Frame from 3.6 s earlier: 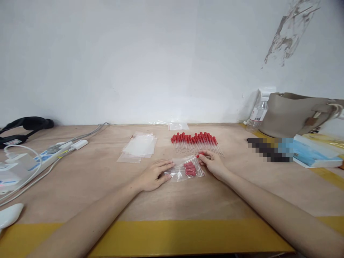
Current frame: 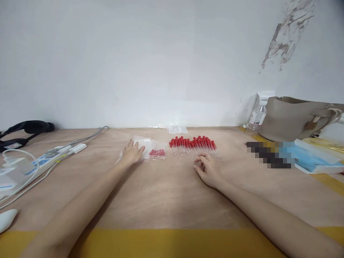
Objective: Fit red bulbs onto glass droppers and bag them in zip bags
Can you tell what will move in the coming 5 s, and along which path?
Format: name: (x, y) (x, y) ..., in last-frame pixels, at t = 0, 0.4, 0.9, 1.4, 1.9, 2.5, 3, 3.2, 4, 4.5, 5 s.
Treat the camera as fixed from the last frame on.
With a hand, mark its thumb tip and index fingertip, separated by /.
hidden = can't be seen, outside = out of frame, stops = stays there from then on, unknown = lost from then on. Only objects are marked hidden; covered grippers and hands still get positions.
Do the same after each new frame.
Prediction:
clear zip bag: (140, 146) (139, 148) (175, 161) (181, 181) (191, 175) (195, 174) (195, 173) (195, 173) (194, 174) (197, 173) (193, 175)
glass dropper with red bulb: hidden hidden hidden hidden (173, 149) (177, 143) (162, 157) (166, 160) (175, 169) (181, 175) (182, 176)
left hand: (144, 147)/(140, 145) (138, 153)/(138, 156) (164, 165)/(170, 166) (179, 180)/(181, 169) (171, 149)/(170, 147) (178, 144)/(177, 140) (167, 158)/(156, 146) (170, 160)/(158, 148) (174, 170)/(174, 166) (180, 179)/(180, 173) (180, 177)/(176, 173)
right hand: (196, 166)/(196, 164) (196, 167)/(196, 164) (197, 161)/(196, 161) (184, 193)/(178, 177) (194, 177)/(186, 168) (190, 182)/(184, 169) (187, 179)/(183, 168) (187, 179)/(183, 167) (185, 180)/(181, 168) (180, 181)/(176, 169) (194, 186)/(185, 169)

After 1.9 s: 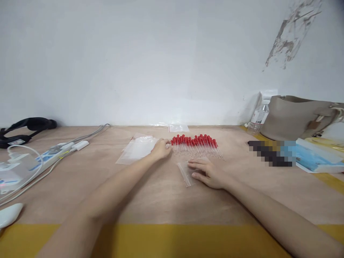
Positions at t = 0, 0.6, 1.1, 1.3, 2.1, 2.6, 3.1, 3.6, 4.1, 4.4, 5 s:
glass dropper with red bulb: (174, 146) (178, 141) (163, 155) (167, 157) (176, 167) (182, 172) stops
left hand: (172, 147)/(171, 144) (179, 142)/(178, 138) (168, 156)/(157, 144) (171, 157)/(160, 145) (175, 167)/(175, 163) (181, 176)/(181, 170) (181, 174)/(177, 170) (181, 177)/(179, 171) (178, 170)/(176, 168) (178, 173)/(177, 170) (168, 157)/(168, 154)
right hand: (195, 174)/(187, 165) (191, 179)/(185, 166) (188, 177)/(184, 165) (188, 176)/(184, 165) (186, 177)/(182, 165) (181, 178)/(177, 167) (195, 183)/(186, 166) (186, 181)/(181, 164) (194, 178)/(188, 164) (193, 180)/(187, 164) (195, 185)/(187, 166)

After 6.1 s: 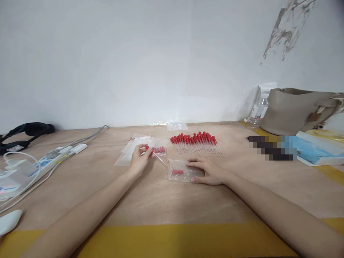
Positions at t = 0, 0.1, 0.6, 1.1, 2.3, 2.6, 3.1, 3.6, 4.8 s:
glass dropper with red bulb: (156, 155) (157, 156) (172, 165) (177, 167) hidden hidden hidden hidden hidden
glass dropper with red bulb: hidden hidden hidden hidden (174, 145) (176, 142) (175, 142) (152, 158) (177, 167)
left hand: (152, 146)/(148, 144) (152, 150)/(147, 148) (170, 167)/(166, 162) (172, 166)/(171, 166) (172, 146)/(170, 142) (179, 141)/(175, 138) (180, 137)/(175, 136) (148, 152)/(142, 149) (170, 171)/(171, 170)

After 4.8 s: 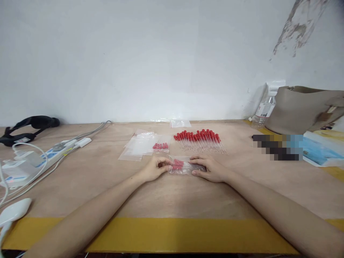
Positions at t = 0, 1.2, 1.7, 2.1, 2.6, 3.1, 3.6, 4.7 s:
glass dropper with red bulb: hidden (179, 140) (176, 141) (158, 153) (156, 159) (171, 170) (179, 167) hidden
left hand: (173, 167)/(174, 166) (181, 137)/(179, 137) (177, 136)/(175, 135) (150, 143)/(149, 143) (149, 149)/(147, 148) (165, 172)/(162, 169) (169, 167)/(167, 163) (178, 137)/(175, 137)

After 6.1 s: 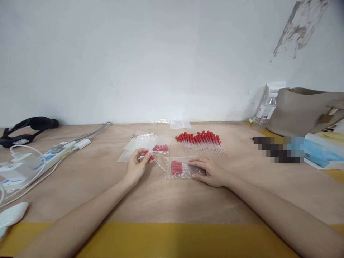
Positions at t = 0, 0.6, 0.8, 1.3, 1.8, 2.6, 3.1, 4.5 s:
glass dropper with red bulb: (157, 163) (163, 167) (167, 175) (174, 172) (176, 171) (178, 173) hidden hidden
left hand: (153, 153)/(149, 152) (157, 161)/(149, 161) (160, 175)/(152, 172) (166, 174)/(165, 169) (169, 172)/(168, 170) (169, 176)/(180, 174) (174, 178)/(180, 169) (173, 175)/(168, 180)

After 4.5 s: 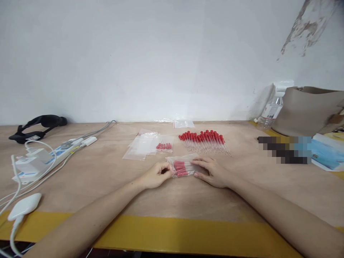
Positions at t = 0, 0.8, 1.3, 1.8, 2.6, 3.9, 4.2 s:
clear zip bag: (185, 166) (186, 168) (187, 168) (181, 160) (171, 142) stops
left hand: (176, 172)/(171, 177) (173, 170)/(171, 159) (175, 173)/(175, 161) (177, 167)/(175, 159) (166, 148)/(171, 147) (176, 188)/(185, 171) (177, 189)/(186, 173)
right hand: (197, 175)/(190, 162) (196, 174)/(191, 163) (197, 175)/(191, 163) (198, 175)/(191, 159) (197, 175)/(191, 162) (198, 172)/(192, 162) (200, 163)/(196, 157)

